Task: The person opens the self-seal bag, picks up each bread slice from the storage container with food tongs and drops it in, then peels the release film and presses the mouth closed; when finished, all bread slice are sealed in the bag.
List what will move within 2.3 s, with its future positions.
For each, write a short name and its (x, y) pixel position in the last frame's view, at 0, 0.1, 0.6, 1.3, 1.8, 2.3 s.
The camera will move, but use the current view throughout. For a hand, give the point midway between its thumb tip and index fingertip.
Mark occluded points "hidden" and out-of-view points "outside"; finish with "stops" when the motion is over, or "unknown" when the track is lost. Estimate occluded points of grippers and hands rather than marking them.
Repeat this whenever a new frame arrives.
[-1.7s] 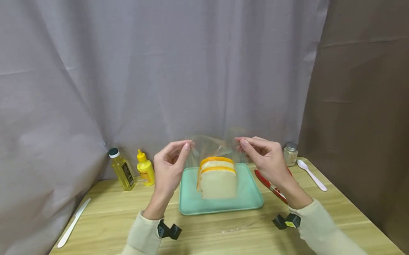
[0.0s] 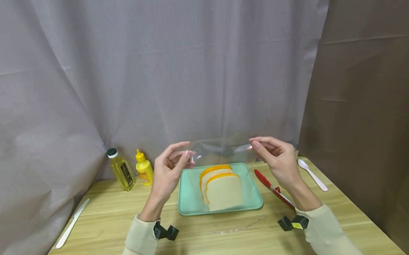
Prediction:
left hand: (196, 150) (196, 150) (193, 151) (191, 158) stops
right hand: (259, 144) (259, 144) (260, 147) (261, 151) (262, 152) (256, 155)

